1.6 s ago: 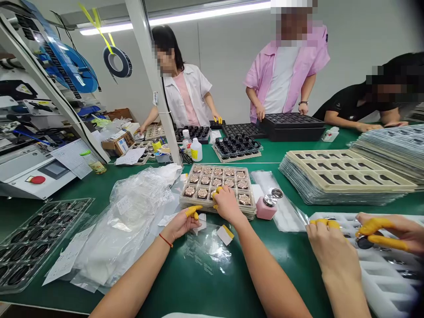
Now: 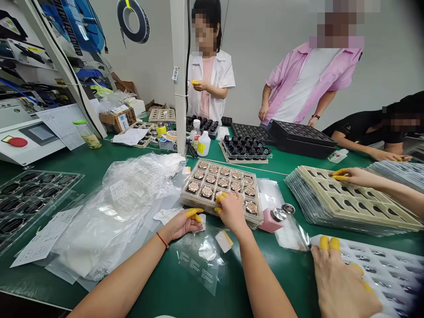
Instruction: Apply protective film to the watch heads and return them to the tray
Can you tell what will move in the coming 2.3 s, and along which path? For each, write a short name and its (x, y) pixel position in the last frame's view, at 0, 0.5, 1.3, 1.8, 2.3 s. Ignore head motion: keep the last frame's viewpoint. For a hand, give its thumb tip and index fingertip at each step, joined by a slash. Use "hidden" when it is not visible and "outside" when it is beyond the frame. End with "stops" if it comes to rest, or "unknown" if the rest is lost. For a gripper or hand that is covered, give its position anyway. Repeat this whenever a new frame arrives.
right hand: (222, 205)/(219, 207) (223, 202)/(220, 201) (222, 207)/(220, 209) (218, 210)/(215, 211) (229, 197)/(222, 196)

